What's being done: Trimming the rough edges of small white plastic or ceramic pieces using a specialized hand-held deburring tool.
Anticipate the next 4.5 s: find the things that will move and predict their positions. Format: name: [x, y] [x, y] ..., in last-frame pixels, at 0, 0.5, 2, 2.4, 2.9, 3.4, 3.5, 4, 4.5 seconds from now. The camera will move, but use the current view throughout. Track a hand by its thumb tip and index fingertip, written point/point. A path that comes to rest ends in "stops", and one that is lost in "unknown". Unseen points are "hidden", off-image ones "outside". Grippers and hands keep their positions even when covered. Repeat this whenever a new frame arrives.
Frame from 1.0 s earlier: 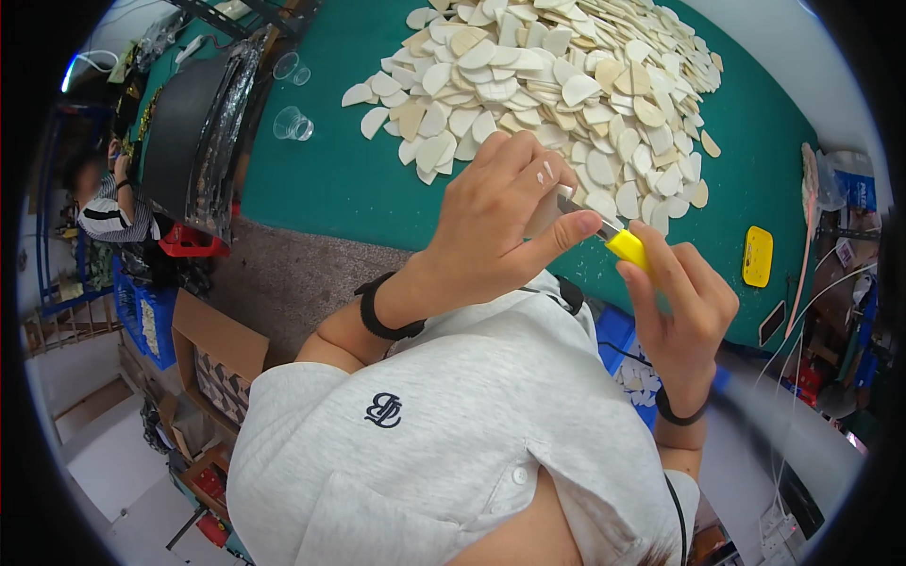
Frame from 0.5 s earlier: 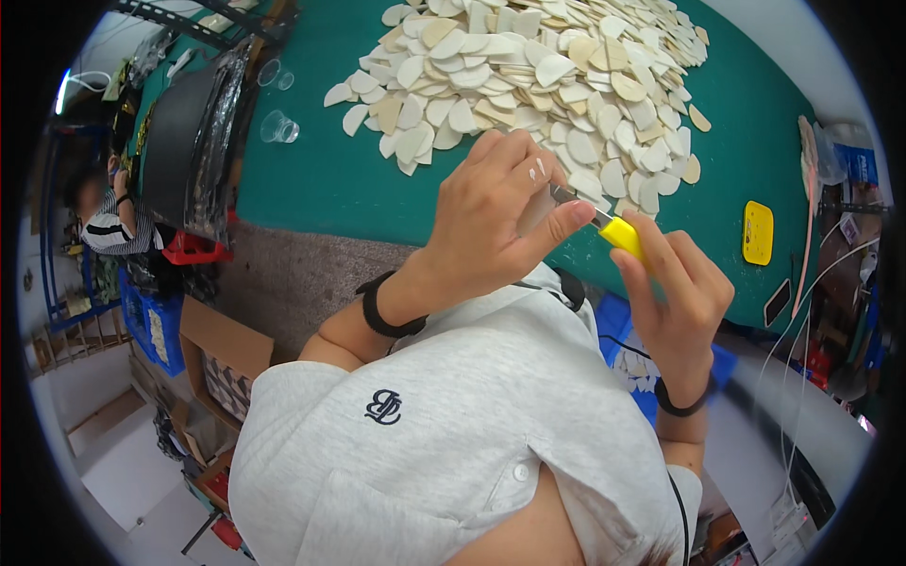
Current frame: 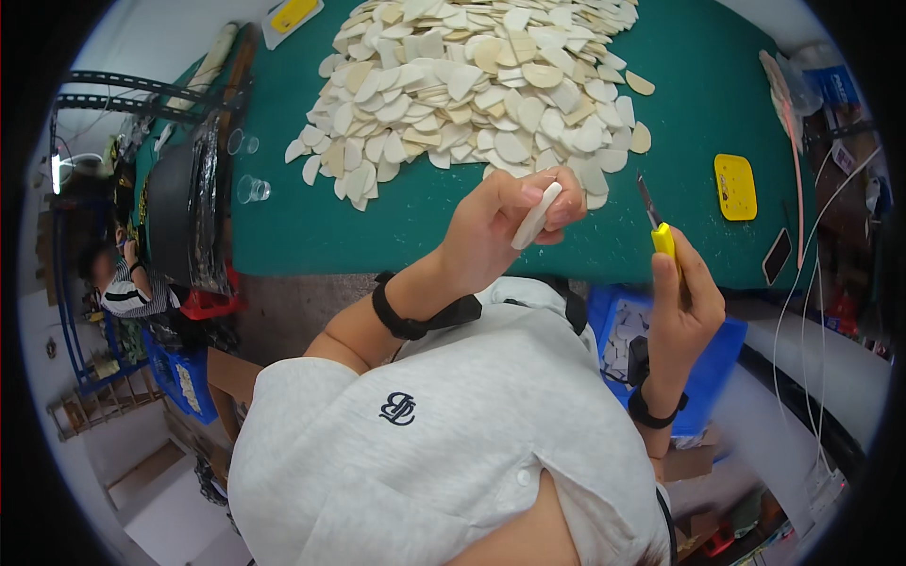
yellow utility knife: [662, 241] [681, 233] [666, 229] [672, 220] [673, 226] [680, 232] [665, 238] [655, 243] [656, 239]
white half-moon piece: [537, 215] [582, 209] hidden hidden hidden hidden hidden hidden hidden
white half-moon piece: hidden hidden [562, 153] [624, 210] [617, 230] [597, 199] [598, 200] [596, 211] [590, 215]
left hand: [534, 185]/[548, 224] [596, 153]/[594, 209] [573, 161]/[564, 145] [623, 188]/[640, 182] [632, 207]/[641, 216] [629, 214]/[630, 190] [634, 222]/[628, 192] [639, 214]/[617, 208] [640, 221]/[612, 213]
right hand: [656, 250]/[665, 226] [675, 245]/[679, 223] [645, 221]/[652, 213] [632, 227]/[623, 215] [630, 243]/[622, 227] [671, 245]/[684, 215] [658, 253]/[675, 216] [649, 261]/[666, 219] [648, 255]/[667, 217]

